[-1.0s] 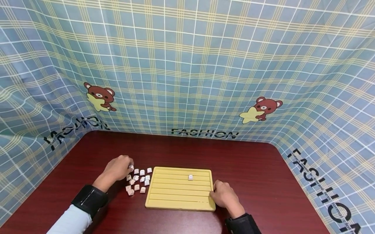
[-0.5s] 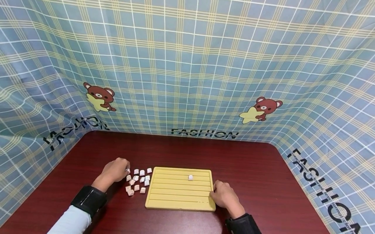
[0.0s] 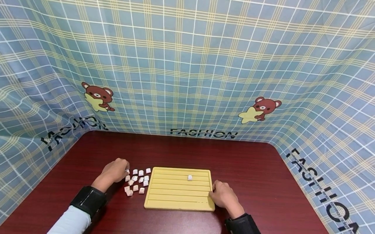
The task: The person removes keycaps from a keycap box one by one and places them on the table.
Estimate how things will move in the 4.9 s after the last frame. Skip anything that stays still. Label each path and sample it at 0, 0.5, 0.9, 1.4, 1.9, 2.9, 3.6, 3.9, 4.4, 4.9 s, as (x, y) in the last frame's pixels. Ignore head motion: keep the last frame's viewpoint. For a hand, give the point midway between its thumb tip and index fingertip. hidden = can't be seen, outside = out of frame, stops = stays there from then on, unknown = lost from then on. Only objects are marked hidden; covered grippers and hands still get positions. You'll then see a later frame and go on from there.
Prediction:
left hand: (127, 173) (129, 170) (144, 166) (168, 167) (191, 174) (190, 177) (190, 176) (182, 174) (152, 174) (125, 186)

